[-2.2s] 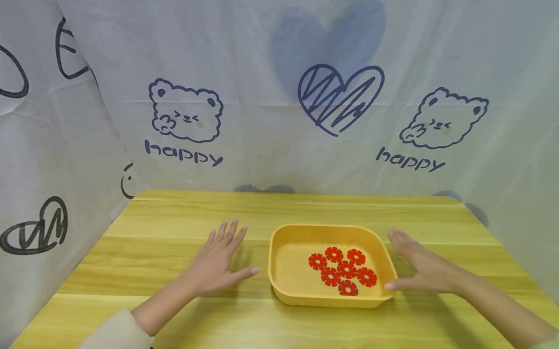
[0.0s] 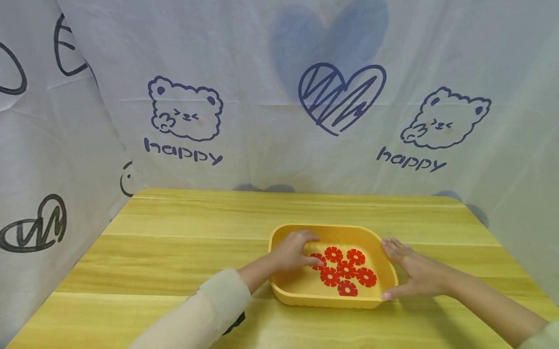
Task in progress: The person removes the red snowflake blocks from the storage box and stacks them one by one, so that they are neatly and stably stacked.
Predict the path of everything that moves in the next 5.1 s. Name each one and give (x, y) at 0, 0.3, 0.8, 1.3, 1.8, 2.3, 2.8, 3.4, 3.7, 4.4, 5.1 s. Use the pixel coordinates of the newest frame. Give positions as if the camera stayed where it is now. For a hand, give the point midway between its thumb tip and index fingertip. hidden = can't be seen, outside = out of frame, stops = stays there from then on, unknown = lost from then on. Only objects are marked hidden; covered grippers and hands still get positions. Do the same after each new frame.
red snowflake block: (319, 262) (319, 262) (319, 262) (317, 262) (318, 259) (318, 259) (317, 258) (320, 258) (320, 254) (308, 248) (288, 249)
left hand: (318, 247) (318, 252) (309, 258) (307, 258) (309, 258) (307, 257) (307, 256) (313, 252) (313, 250) (300, 246) (280, 246)

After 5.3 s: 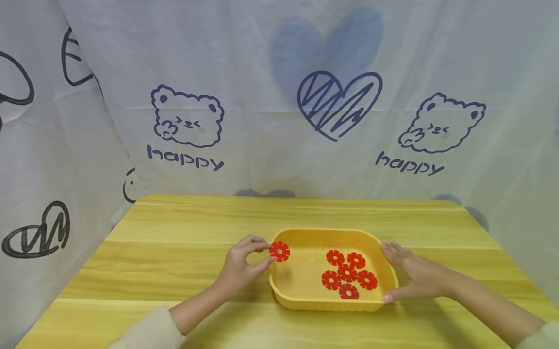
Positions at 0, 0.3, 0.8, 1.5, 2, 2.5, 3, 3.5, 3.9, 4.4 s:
red snowflake block: (279, 252) (265, 254) (245, 258) (237, 271) (234, 273) stops
left hand: (272, 250) (259, 252) (240, 257) (234, 268) (232, 272) (230, 273) (229, 267) (244, 253) (261, 246) (281, 242)

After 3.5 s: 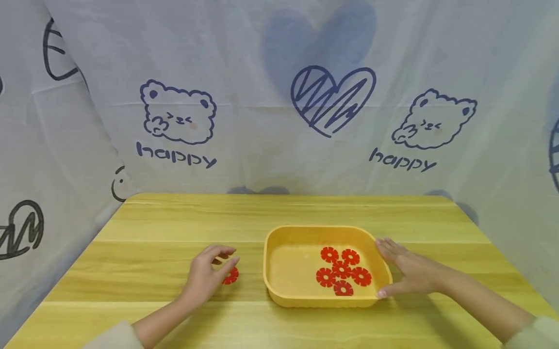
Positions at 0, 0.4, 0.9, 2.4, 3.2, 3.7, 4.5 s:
left hand: (238, 251) (255, 244) (275, 240) (324, 249) (317, 267) (315, 270) (314, 273)

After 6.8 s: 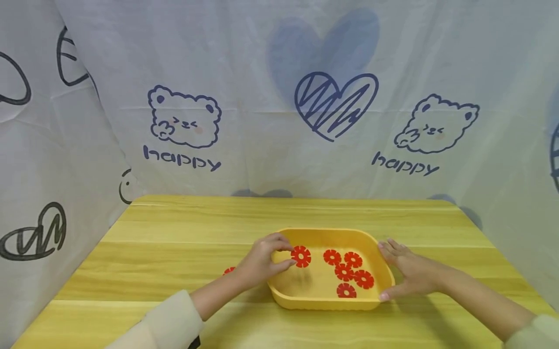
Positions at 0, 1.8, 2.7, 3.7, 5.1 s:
red snowflake block: (300, 257) (244, 261) (233, 274) stops
left hand: (293, 253) (239, 260) (229, 272) stops

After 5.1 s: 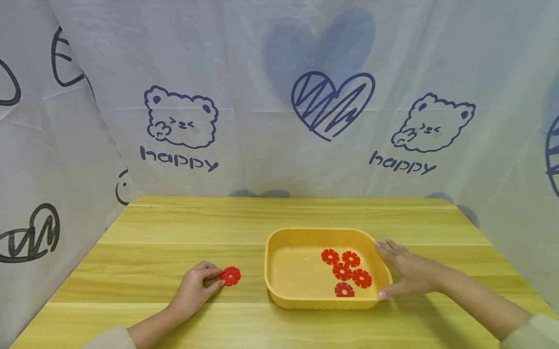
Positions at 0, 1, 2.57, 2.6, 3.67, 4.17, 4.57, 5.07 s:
left hand: (227, 273) (227, 246) (295, 241) (296, 241) (322, 235) (323, 244) (320, 254) (318, 256)

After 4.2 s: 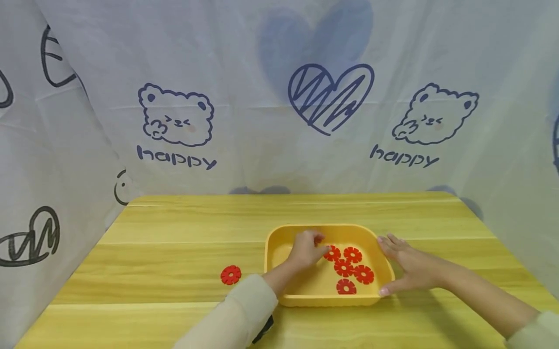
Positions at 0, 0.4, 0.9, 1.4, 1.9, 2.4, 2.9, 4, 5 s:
red snowflake block: (332, 253) (332, 253) (331, 253) (331, 255) (332, 252) (333, 243) (325, 245) (307, 250) (271, 246)
left hand: (323, 241) (321, 251) (319, 253) (320, 254) (323, 250) (325, 242) (317, 243) (299, 247) (264, 246)

